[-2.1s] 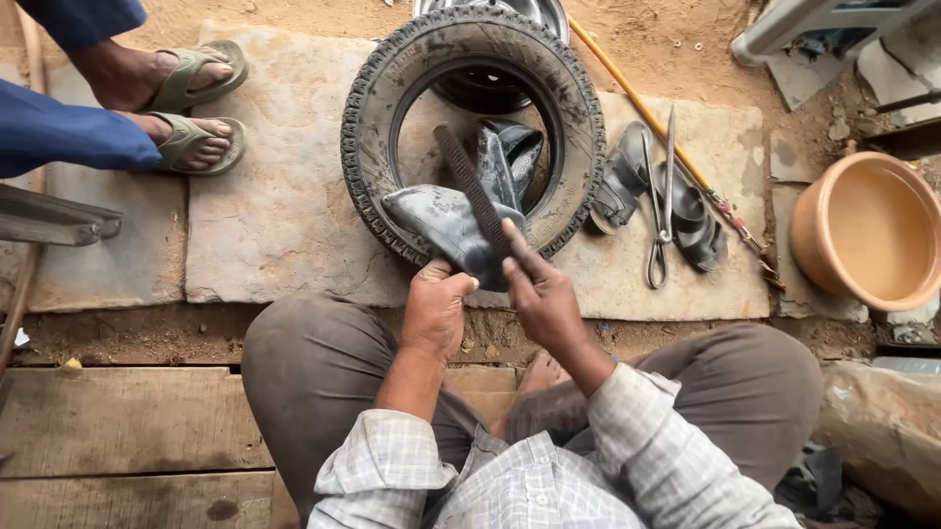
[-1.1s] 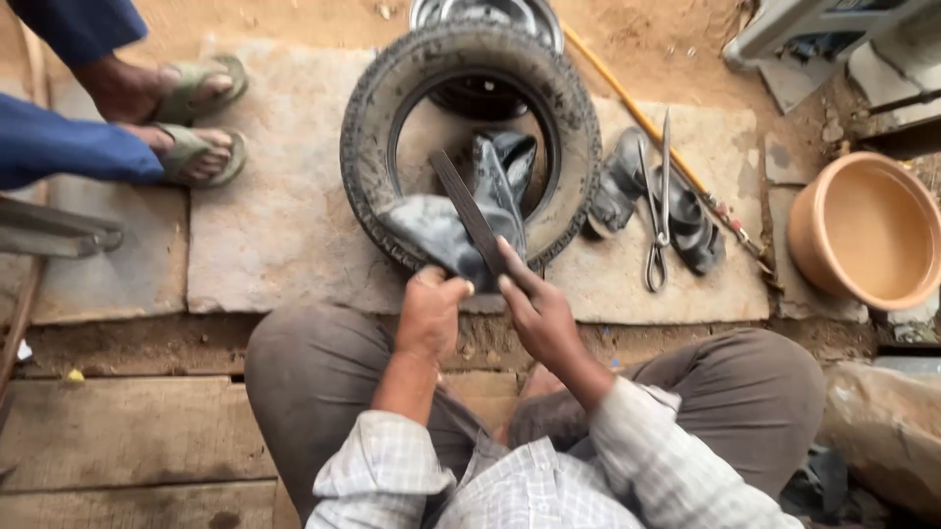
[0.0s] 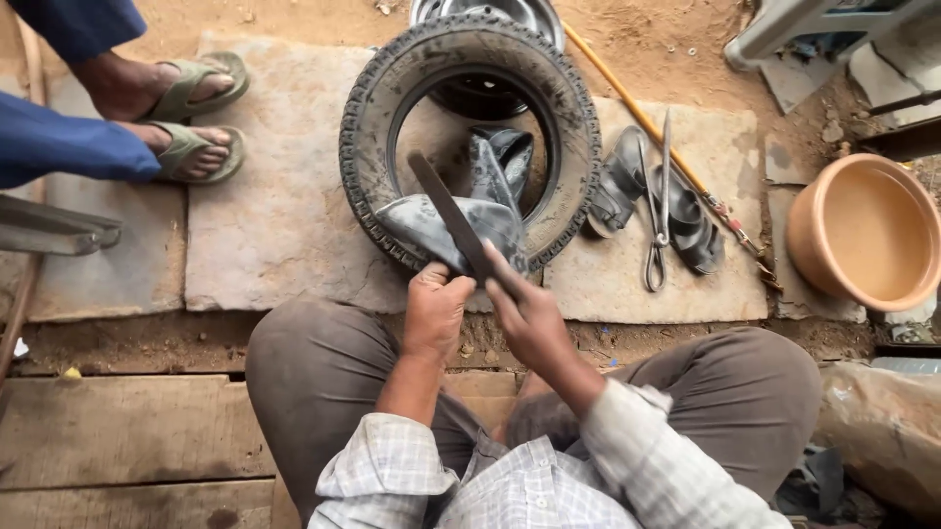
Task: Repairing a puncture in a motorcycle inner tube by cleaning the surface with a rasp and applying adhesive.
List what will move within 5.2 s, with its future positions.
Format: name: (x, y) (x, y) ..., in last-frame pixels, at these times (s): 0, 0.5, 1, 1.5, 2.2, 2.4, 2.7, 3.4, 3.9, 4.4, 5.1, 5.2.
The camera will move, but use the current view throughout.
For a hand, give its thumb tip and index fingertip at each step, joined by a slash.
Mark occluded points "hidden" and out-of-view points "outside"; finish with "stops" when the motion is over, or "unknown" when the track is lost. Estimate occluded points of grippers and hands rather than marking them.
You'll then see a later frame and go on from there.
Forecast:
flat metal rasp: (453, 220) (470, 233) (573, 247) (591, 198) (570, 232) (564, 214) (548, 209) (567, 204) (533, 210) (533, 209) (549, 215) (555, 208)
left hand: (473, 279)/(479, 268) (476, 278)/(478, 284) (481, 291)/(485, 271) (471, 270)/(481, 270) (432, 247)/(461, 249) (431, 241)/(461, 241) (431, 239)/(460, 241) (460, 254)/(464, 262) (468, 252)/(479, 255) (462, 249)/(475, 251) (454, 256)/(464, 249) (458, 264)/(464, 250)
right hand: (493, 292)/(493, 245) (506, 302)/(504, 259) (588, 290)/(588, 290) (557, 249)/(560, 258) (564, 250)/(546, 248) (559, 251)/(543, 248) (540, 258)/(543, 258) (560, 249)/(548, 237) (524, 246)/(525, 249) (524, 246)/(527, 249) (561, 244)/(555, 253) (569, 256)/(561, 253)

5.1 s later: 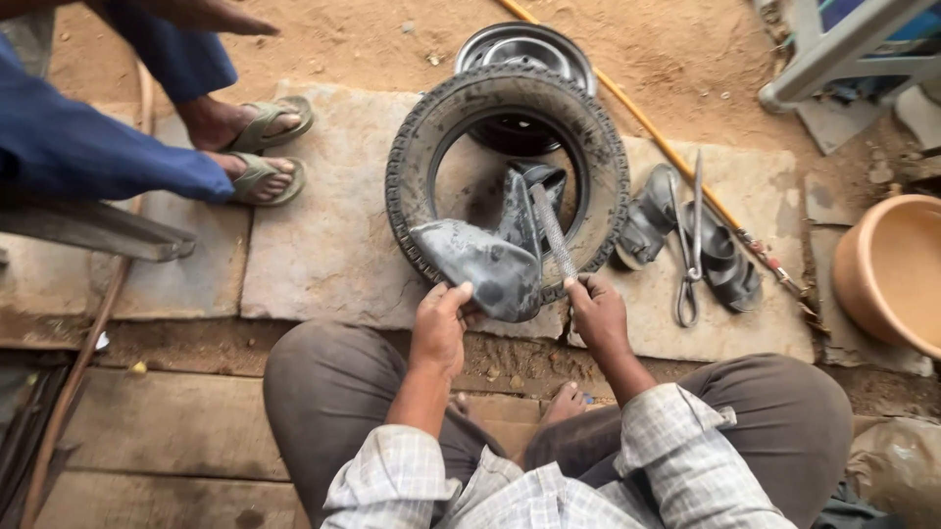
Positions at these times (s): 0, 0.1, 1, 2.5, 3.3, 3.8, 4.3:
flat metal rasp: (559, 250) (564, 243) (520, 330) (489, 267) (494, 281) (507, 302) (509, 315)
grey-black rubber inner tube: (493, 262) (489, 256) (481, 242) (465, 248) (490, 242) (477, 245) (475, 243)
left hand: (465, 284)/(474, 278) (468, 291)/(475, 279) (489, 299)/(487, 282) (480, 290)/(480, 281) (491, 293)/(491, 289) stops
right hand: (570, 277)/(566, 286) (576, 288)/(570, 285) (550, 388)/(550, 343) (521, 334)/(523, 289) (517, 340)/(522, 295) (528, 357)/(532, 314) (531, 376)/(533, 331)

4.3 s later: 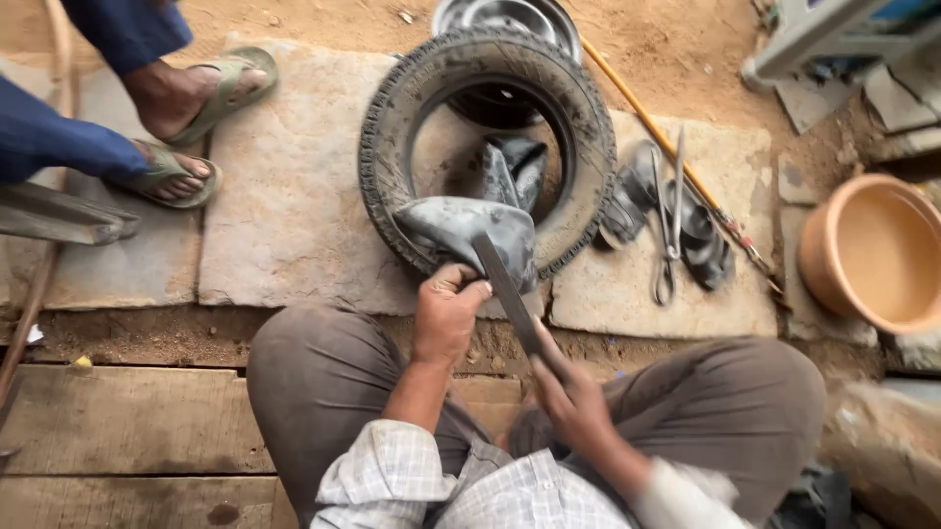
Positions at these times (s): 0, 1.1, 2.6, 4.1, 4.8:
flat metal rasp: (513, 306) (521, 295) (524, 320) (519, 283) (596, 180)
right hand: (538, 368)/(539, 322) (541, 358)/(546, 314) (552, 368)/(551, 328) (546, 349)/(549, 306) (576, 267)/(576, 245)

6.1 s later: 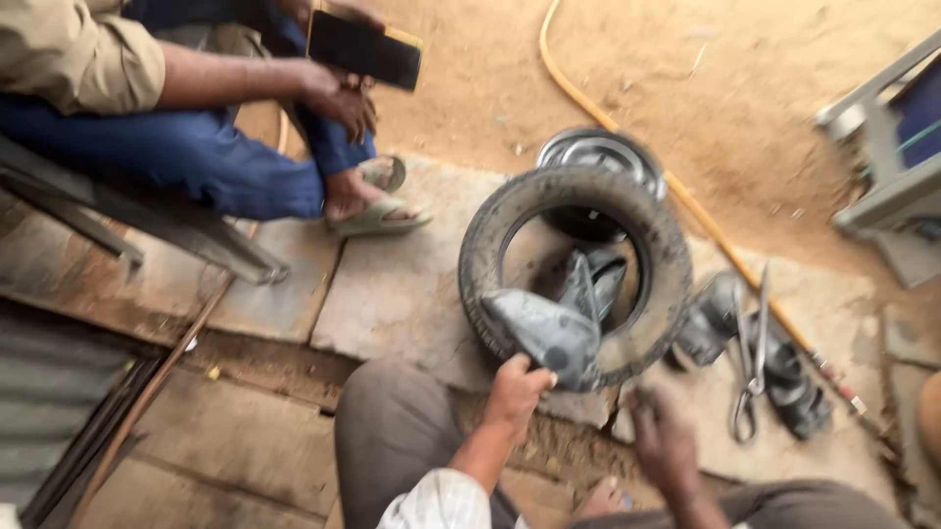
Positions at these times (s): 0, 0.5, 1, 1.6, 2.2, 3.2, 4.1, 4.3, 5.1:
flat metal rasp: hidden (576, 364) (573, 369) (571, 366) (573, 366) (604, 374) (625, 341) (619, 346) (627, 339)
right hand: (636, 403)/(640, 391) (575, 419)/(582, 419) (574, 427)/(581, 421) (571, 426)/(581, 425) (570, 425)/(581, 426) (599, 408)/(601, 419) (623, 394)/(624, 404) stops

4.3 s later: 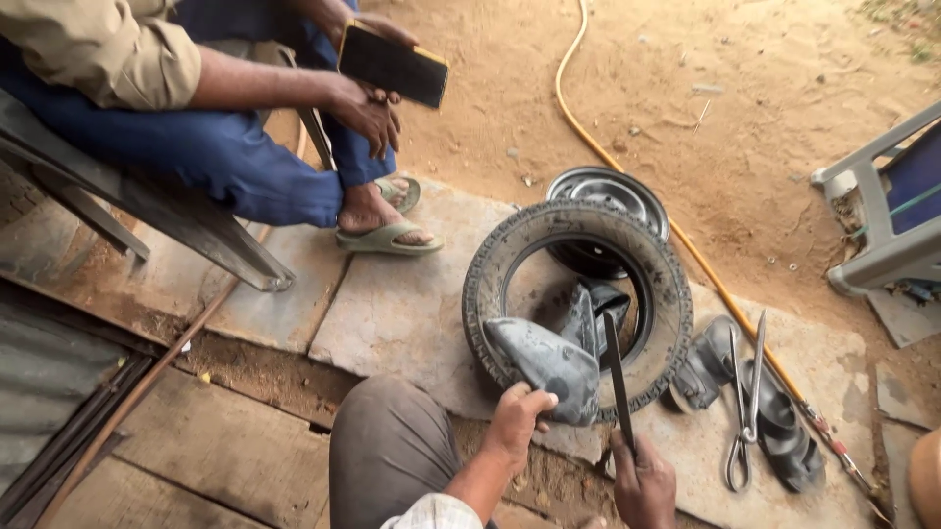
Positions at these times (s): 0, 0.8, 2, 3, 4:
flat metal rasp: (619, 385) (626, 379) (603, 399) (571, 434) (571, 413)
left hand: (550, 396)/(551, 397) (551, 396)/(552, 395) (556, 400)/(556, 389) (543, 399)/(545, 386) (536, 389)/(538, 378)
right hand: (618, 435)/(620, 442) (621, 429)/(623, 445) (605, 438)/(609, 448) (591, 496)/(597, 455) (597, 479)/(600, 437)

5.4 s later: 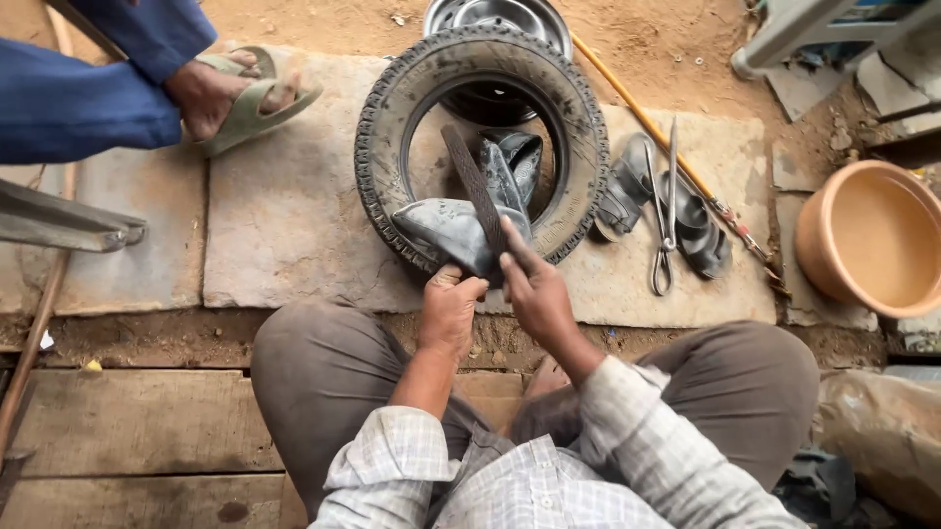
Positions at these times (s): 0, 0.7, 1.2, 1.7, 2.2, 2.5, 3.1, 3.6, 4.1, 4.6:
flat metal rasp: (478, 194) (520, 258) (664, 118) (575, 245) (569, 152) (567, 200) (525, 280) (529, 286) (534, 268) (532, 267)
grey-black rubber inner tube: (468, 229) (486, 234) (491, 238) (494, 240) (501, 242) (506, 240) (492, 234) (492, 239) (492, 233) (485, 232)
left hand: (486, 279)/(485, 268) (492, 287)/(492, 278) (492, 288)/(494, 279) (473, 254)/(482, 271) (472, 255)/(483, 273) (471, 250)/(485, 259) (463, 249)/(473, 260) (462, 251)/(482, 256) (464, 247)/(484, 255) (495, 283)/(486, 252)
right hand: (505, 262)/(508, 220) (553, 320)/(553, 279) (645, 238)/(677, 182) (589, 290)/(598, 291) (568, 231)/(558, 242) (579, 274)/(563, 288) (544, 329)/(544, 346) (547, 337)/(540, 357) (557, 315)/(546, 344) (554, 325)/(542, 326)

